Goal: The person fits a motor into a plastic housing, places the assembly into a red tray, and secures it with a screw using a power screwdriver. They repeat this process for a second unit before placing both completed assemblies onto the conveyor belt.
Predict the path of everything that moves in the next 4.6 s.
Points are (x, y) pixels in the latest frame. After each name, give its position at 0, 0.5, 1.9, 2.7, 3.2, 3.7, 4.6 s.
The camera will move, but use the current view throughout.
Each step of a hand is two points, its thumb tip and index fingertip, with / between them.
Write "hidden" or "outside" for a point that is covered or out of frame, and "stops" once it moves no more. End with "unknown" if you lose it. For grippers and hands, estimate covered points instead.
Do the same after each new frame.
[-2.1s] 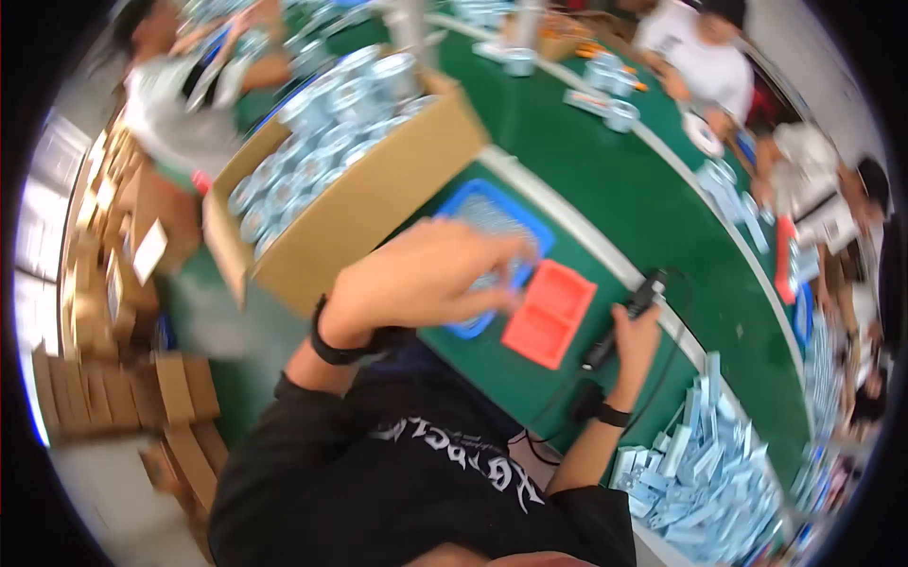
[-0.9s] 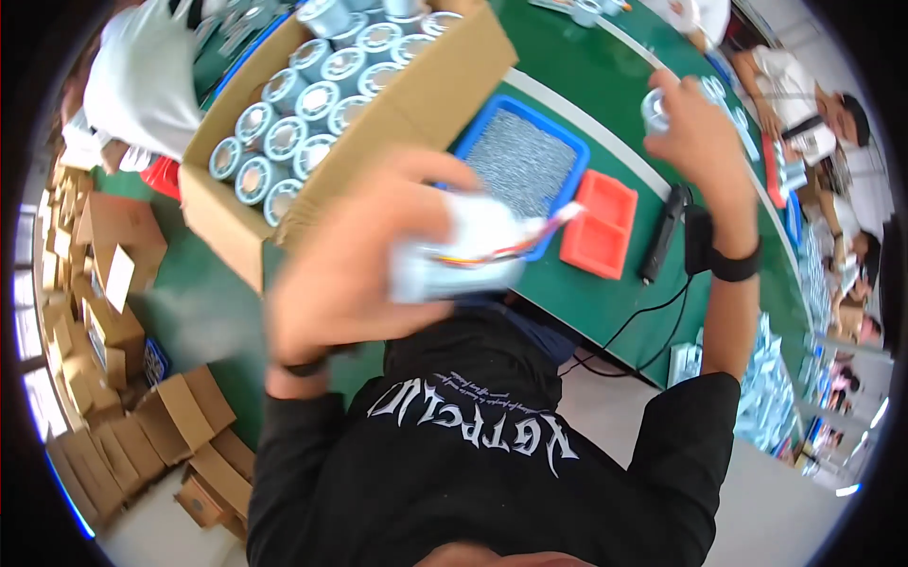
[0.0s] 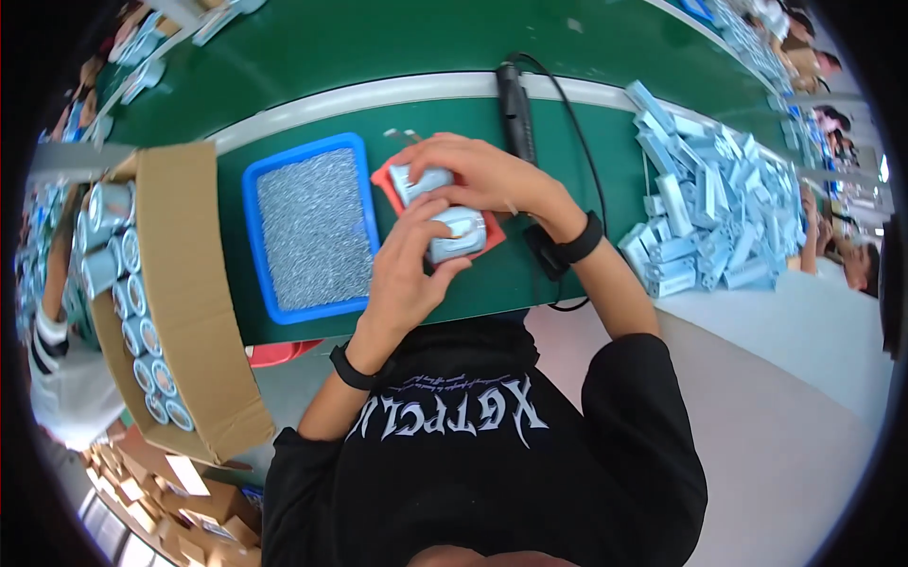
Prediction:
light blue cylindrical motor with wires: (457, 234) (444, 234) (426, 237) stops
long light blue plastic housing: hidden hidden (501, 178) (510, 142) (488, 164) (495, 167) (489, 177)
left hand: (467, 261)/(450, 234) (441, 269)/(435, 226) (429, 267)/(429, 220) (447, 186)/(446, 175) (446, 189)/(447, 175) stops
right hand: (437, 198)/(418, 177) (470, 187)/(446, 154) (497, 194)/(501, 139) (500, 170)/(516, 108) (466, 200)/(501, 133) (477, 206)/(507, 139) (470, 215)/(495, 147)

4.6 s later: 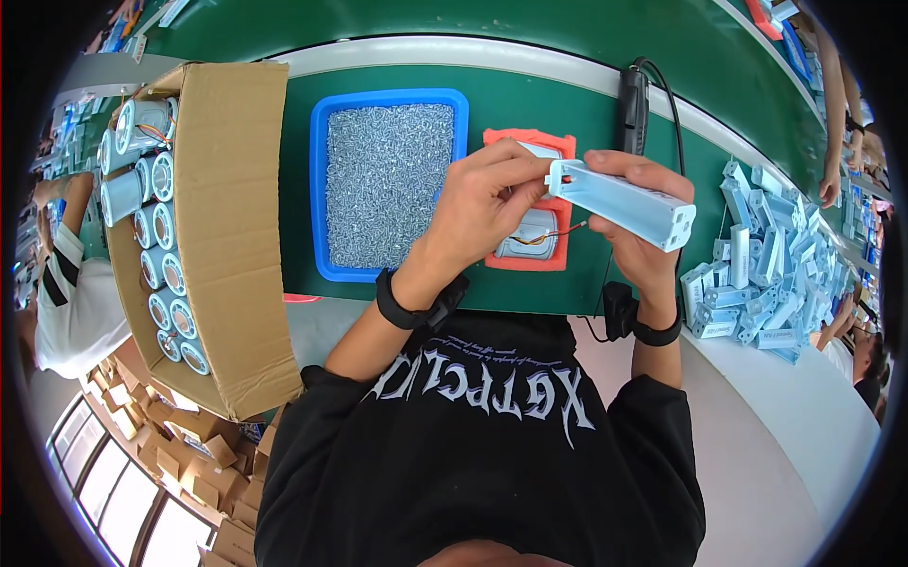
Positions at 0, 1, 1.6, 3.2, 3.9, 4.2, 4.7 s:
long light blue plastic housing: (620, 203) (559, 162) (533, 162) (505, 123) (544, 148) stops
long light blue plastic housing: hidden hidden hidden (742, 245) (719, 282) (620, 242) (599, 248)
left hand: (541, 183)/(555, 167) (523, 200)/(524, 142) (521, 191)/(512, 142) (494, 166)/(486, 123) (514, 219)/(520, 207) (524, 218)/(536, 210) (522, 226)/(530, 217)
right hand: (580, 227)/(627, 168) (541, 188)/(544, 153) (539, 187)/(533, 143) (729, 236)/(748, 226) (705, 273)/(724, 229) (621, 249)/(631, 176) (593, 263)/(603, 180)

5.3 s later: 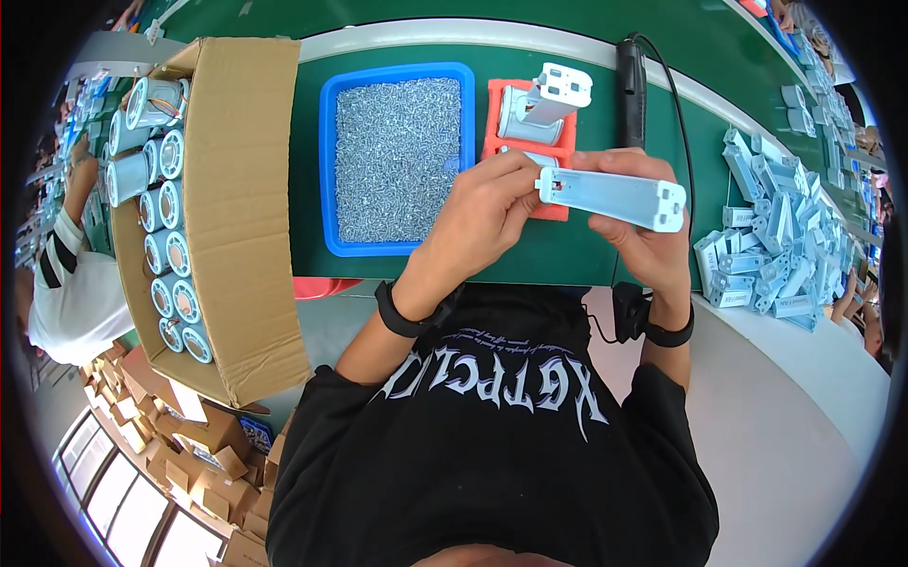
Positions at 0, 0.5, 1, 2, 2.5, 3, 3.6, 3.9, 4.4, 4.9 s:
long light blue plastic housing: (611, 196) (550, 184) (537, 169) (557, 194) stops
black corded power screwdriver: (630, 102) (630, 102) (630, 102) (630, 102) (795, 186) (876, 323) (827, 256) (830, 274) (755, 270) (736, 257)
left hand: (537, 196)/(544, 185) (519, 200)/(522, 154) (529, 211)/(521, 159) (512, 215)/(504, 164) (447, 201)/(445, 192) (486, 196)/(482, 187) (537, 191)/(548, 183) (542, 196)/(560, 189) (445, 189)/(450, 176) (446, 188)/(445, 182)
right hand: (576, 224)/(591, 161) (537, 208)/(534, 167) (549, 194)/(541, 145) (639, 126)/(672, 92) (823, 203)/(818, 147) unknown

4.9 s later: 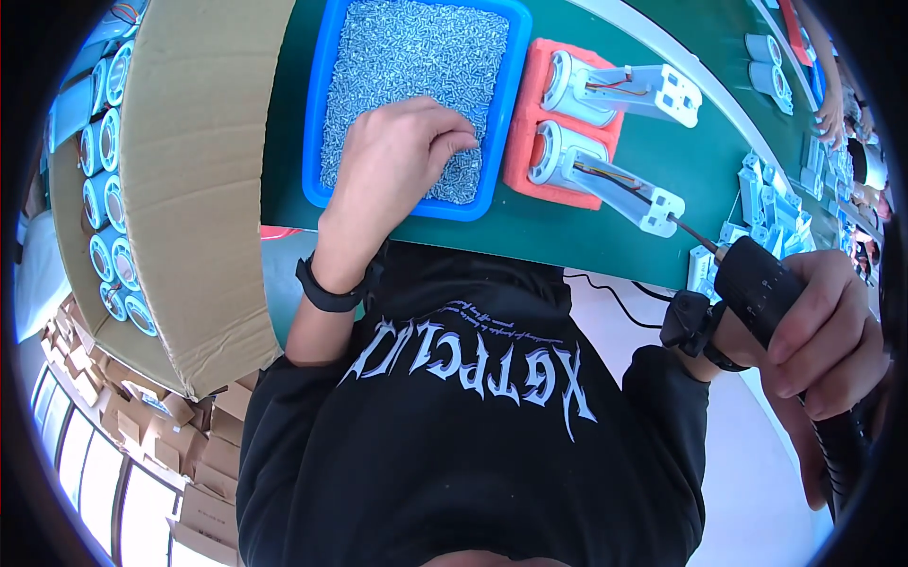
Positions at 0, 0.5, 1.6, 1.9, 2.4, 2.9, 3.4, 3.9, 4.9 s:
black corded power screwdriver: (797, 343) (798, 339) (784, 335) (806, 327) (826, 351) (816, 359) (793, 349) (794, 346) (811, 342)
left hand: (463, 140)/(463, 132) (569, 159)/(591, 153) (567, 168)/(576, 152) (564, 168)/(575, 154) (569, 190)/(585, 183) (572, 194)/(595, 189) (466, 153)/(465, 142) (492, 136)/(486, 126) (554, 157)/(569, 148)
right hand: (773, 432)/(808, 410) (772, 419)/(808, 404) (786, 410)/(798, 400) (793, 449)/(815, 398) unknown

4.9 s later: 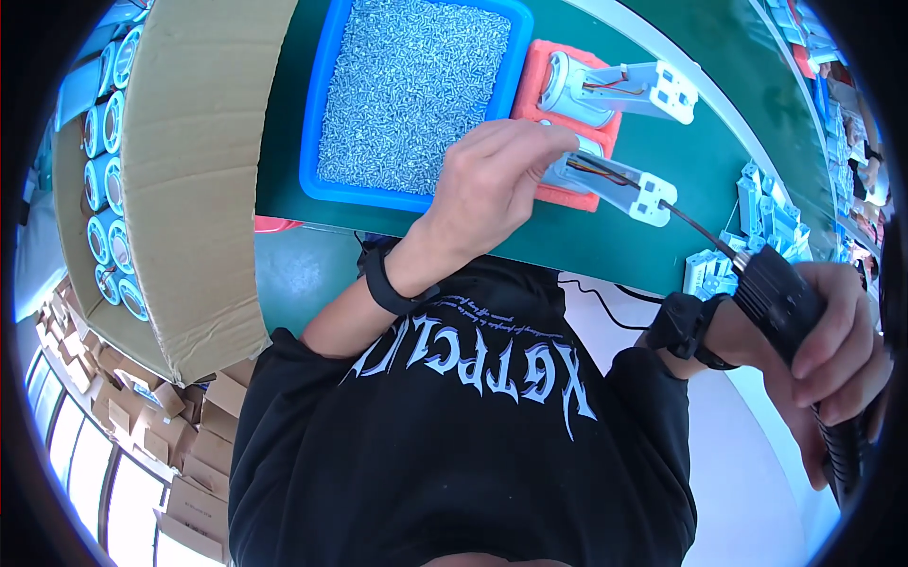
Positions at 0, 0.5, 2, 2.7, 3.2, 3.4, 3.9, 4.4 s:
black corded power screwdriver: (809, 347) (814, 356) (782, 375) (786, 368) hidden hidden (876, 347) (878, 274)
left hand: (551, 158)/(566, 149) (560, 192)/(572, 185) (516, 146)/(523, 138) (557, 162)/(565, 156) (595, 91)/(608, 75) (614, 100)/(625, 87) (587, 104)/(600, 95) (603, 109)/(623, 100)
right hand: (796, 473)/(819, 418) (820, 463)/(833, 417) (766, 512)/(819, 471) (777, 498)/(819, 457) unknown

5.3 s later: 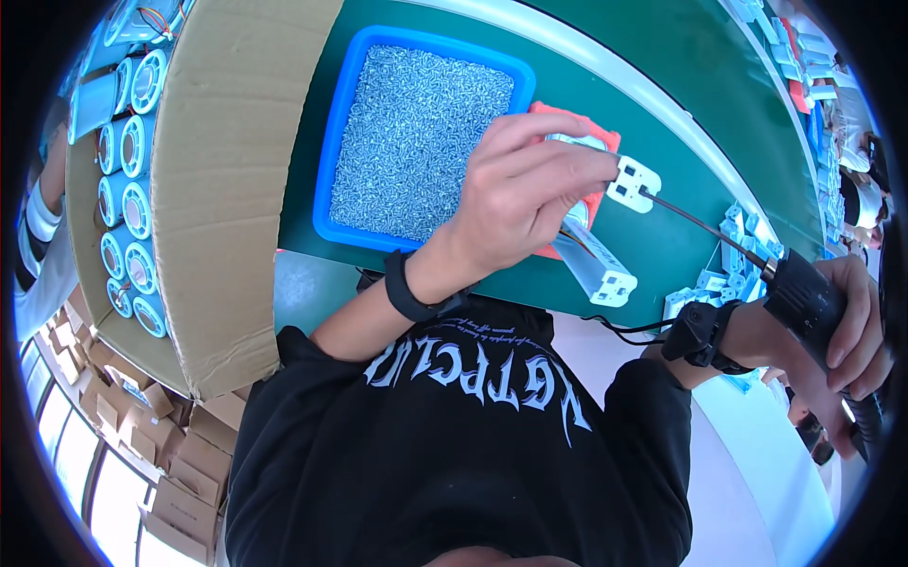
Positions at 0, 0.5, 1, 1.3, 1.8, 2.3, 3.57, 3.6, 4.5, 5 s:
black corded power screwdriver: (831, 337) (799, 323) (791, 313) (792, 305) (801, 288) (828, 321) (798, 308) (798, 304) (798, 279) (825, 309)
left hand: (588, 172)/(605, 164) (455, 180)/(461, 172) (527, 166)/(524, 159) (576, 163)/(581, 147) (576, 161)/(585, 147) (580, 173)/(597, 162) (469, 192)/(465, 182) (470, 193)/(466, 182) (575, 153)/(583, 139) (573, 169)/(590, 158)

